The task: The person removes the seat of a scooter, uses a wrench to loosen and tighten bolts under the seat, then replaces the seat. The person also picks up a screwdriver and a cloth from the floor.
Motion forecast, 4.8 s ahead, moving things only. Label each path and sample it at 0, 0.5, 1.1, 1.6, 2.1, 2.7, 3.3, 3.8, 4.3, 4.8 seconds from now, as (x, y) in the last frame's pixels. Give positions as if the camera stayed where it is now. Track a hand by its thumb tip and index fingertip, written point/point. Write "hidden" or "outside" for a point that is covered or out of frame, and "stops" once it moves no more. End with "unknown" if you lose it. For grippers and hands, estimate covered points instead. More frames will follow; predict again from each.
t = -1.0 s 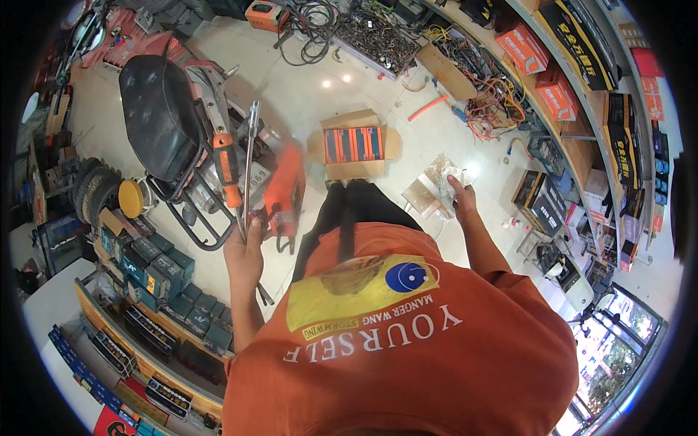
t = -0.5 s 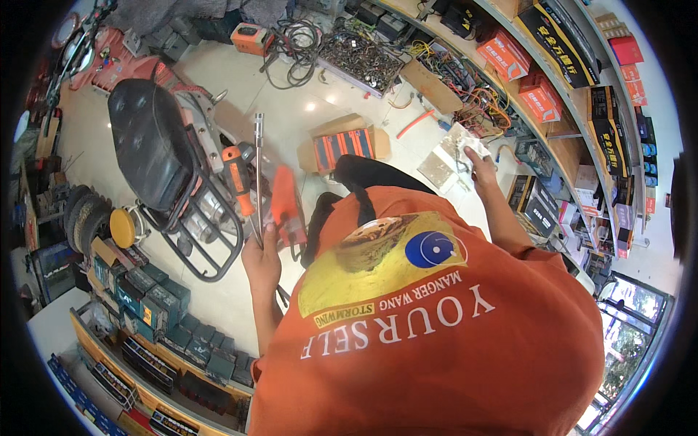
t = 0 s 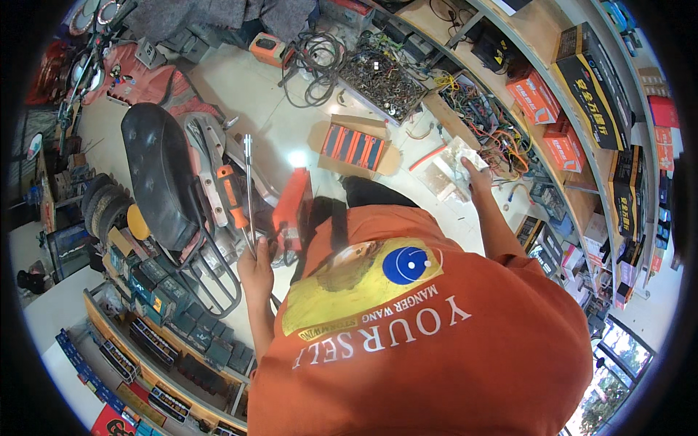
orange screwdriver and metal socket wrench: (242, 203) (230, 148) (241, 119) (239, 140) (336, 246) (437, 370) (438, 415) outside outside (390, 434)
orange battery tester with cables: (290, 207) (265, 144) (263, 127) (254, 109) (358, 222) (452, 350) (425, 410) outside outside (372, 425)
white cloth and flat packet: (454, 170) (416, 131) (468, 146) (342, 46) (294, 109) (311, 276) (377, 403) (396, 425) (389, 430) (383, 421)
left hand: (260, 238)/(269, 244) (243, 181)/(252, 191) (249, 148)/(255, 158) (261, 158)/(272, 168) (380, 234)/(381, 230) (450, 350)/(454, 337) (439, 410)/(442, 399) outside/(405, 430) outside/(388, 435) (393, 433)/(395, 429)
right hand: (461, 159)/(471, 165) (422, 120)/(438, 116) (481, 132)/(489, 137) (339, 33)/(345, 26) (283, 108)/(267, 102) (306, 281)/(286, 280) (379, 402)/(364, 407) (396, 423)/(392, 428) (388, 429)/(385, 431) (387, 422)/(379, 421)

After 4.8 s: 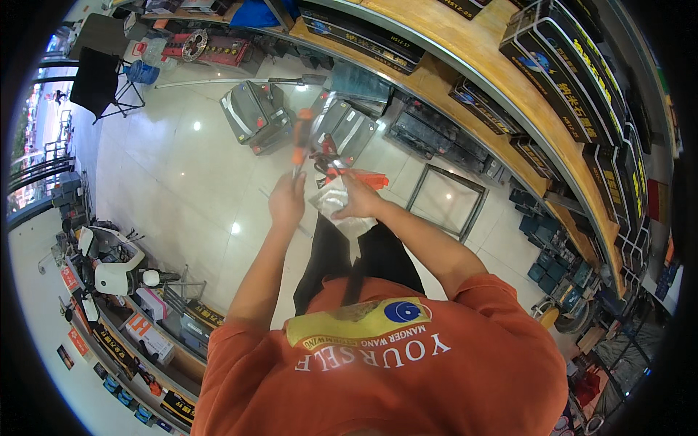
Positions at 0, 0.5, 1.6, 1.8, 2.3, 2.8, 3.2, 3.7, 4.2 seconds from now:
orange screwdriver and metal socket wrench: (302, 147) (272, 200) (274, 194) (273, 191) (271, 198) (268, 194) (243, 214) (174, 222) (142, 232)
orange battery tester with cables: (362, 180) (325, 120) (312, 107) (316, 133) (330, 130) (336, 116) (336, 116) hidden hidden
white cloth and flat packet: (340, 206) (335, 156) (330, 136) (337, 128) (349, 108) (368, 162) (315, 168) (230, 132) (133, 123)
left hand: (301, 177)/(299, 182) (284, 219)/(288, 230) (281, 215)/(285, 221) (279, 210)/(284, 219) (279, 216)/(283, 225) (277, 217)/(283, 223) (253, 235)/(250, 229) (185, 237)/(182, 233) (149, 234)/(150, 235)
right hand: (334, 218)/(342, 174) (326, 159)/(339, 130) (318, 125)/(336, 117) (325, 123)/(337, 114) (335, 98)/(361, 90) (357, 156)/(380, 136) (306, 163)/(313, 143) (220, 127)/(227, 111) (126, 121)/(130, 113)

